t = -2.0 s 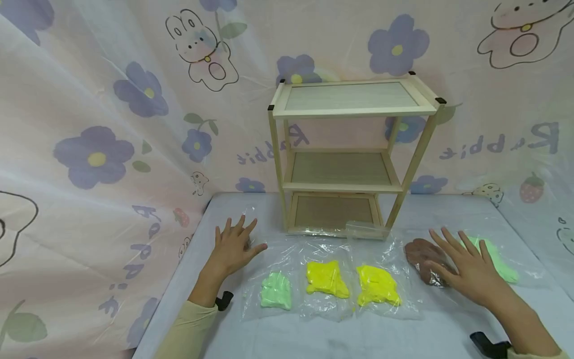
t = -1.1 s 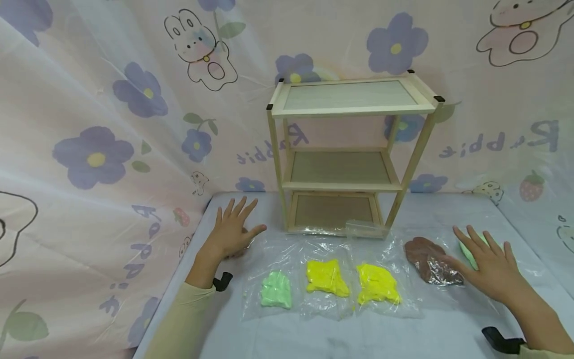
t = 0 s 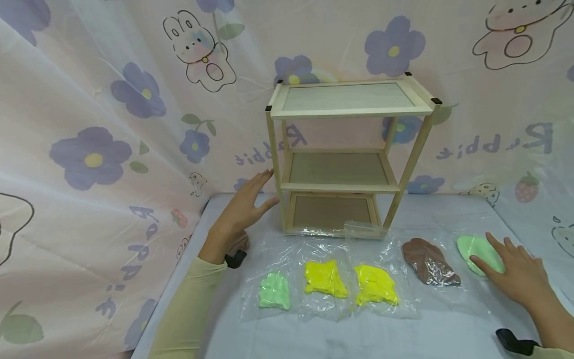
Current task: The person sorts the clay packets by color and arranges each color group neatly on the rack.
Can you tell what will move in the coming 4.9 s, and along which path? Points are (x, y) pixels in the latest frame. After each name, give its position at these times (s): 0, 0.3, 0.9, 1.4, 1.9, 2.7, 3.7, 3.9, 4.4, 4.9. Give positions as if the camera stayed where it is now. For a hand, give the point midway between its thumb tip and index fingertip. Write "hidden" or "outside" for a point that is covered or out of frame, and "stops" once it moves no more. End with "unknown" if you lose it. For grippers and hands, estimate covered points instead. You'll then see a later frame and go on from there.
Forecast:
large green clay packet: (479, 254) (479, 254) (479, 254) (481, 255) (476, 252) (474, 226) (482, 177) (489, 164) (486, 131) (441, 94)
right hand: (488, 245) (501, 255) (503, 275) (496, 273) (495, 267) (490, 237) (494, 192) (499, 181) (491, 149) (449, 113)

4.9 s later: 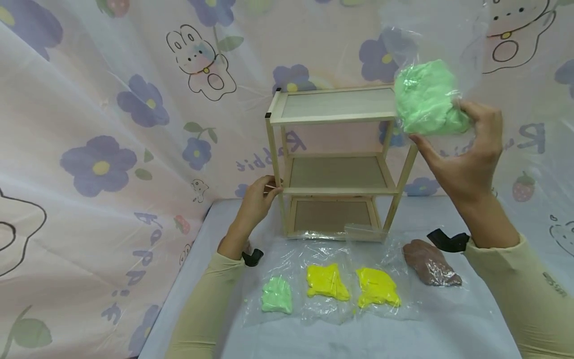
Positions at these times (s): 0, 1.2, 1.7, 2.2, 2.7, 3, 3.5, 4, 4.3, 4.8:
large green clay packet: (430, 98) (380, 85) (376, 97) stops
right hand: (439, 116) (388, 90) (387, 94) (394, 93) (420, 113) (427, 127) (410, 164) (405, 179) (402, 184) (402, 185)

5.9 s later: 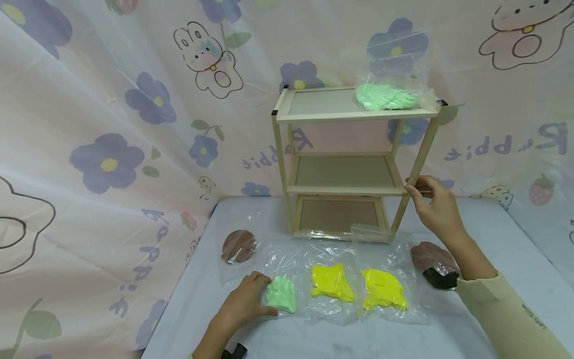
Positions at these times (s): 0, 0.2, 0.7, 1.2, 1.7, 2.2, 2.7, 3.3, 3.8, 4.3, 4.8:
small green clay packet: (281, 294) (281, 295) (281, 294) (280, 292) (277, 288) (273, 283) (264, 270) (246, 243) (215, 208) (218, 157) (244, 112)
left hand: (277, 301) (277, 300) (278, 300) (277, 295) (276, 289) (271, 284) (259, 271) (236, 247) (201, 217) (203, 164) (230, 118)

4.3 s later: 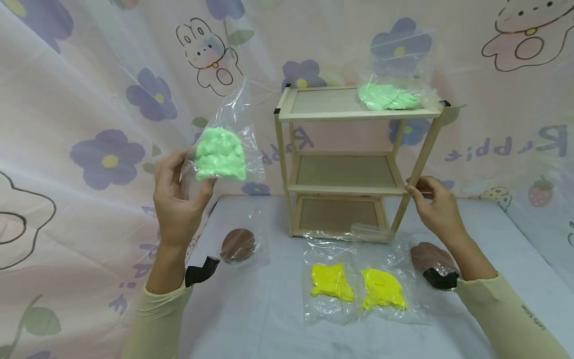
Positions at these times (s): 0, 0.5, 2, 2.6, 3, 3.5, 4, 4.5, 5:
small green clay packet: (221, 155) (248, 110) (320, 92) (325, 99) stops
left hand: (205, 162) (233, 116) (314, 89) (316, 95) (311, 86) (290, 97) (264, 134) (250, 178) (239, 215)

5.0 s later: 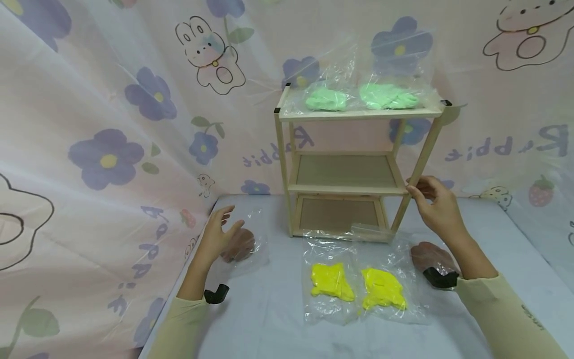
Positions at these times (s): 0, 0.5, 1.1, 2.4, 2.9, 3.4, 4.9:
brown clay packet: (239, 245) (239, 245) (238, 245) (242, 243) (242, 242) (242, 242) (233, 215)
left hand: (238, 215) (232, 242) (232, 253) (232, 253) (231, 250) (230, 246) (221, 222)

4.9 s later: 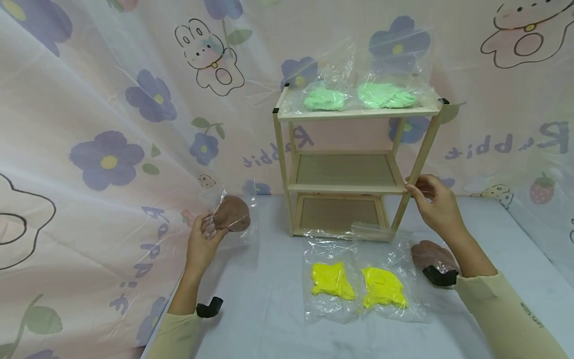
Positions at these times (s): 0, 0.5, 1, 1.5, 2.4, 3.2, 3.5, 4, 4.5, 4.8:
brown clay packet: (231, 214) (232, 203) (239, 203) (257, 210) (298, 200) (337, 180) (346, 174) (358, 168) (362, 165) (364, 168)
left hand: (221, 222) (221, 217) (226, 220) (242, 230) (287, 215) (328, 190) (339, 181) (354, 171) (358, 165) (360, 166)

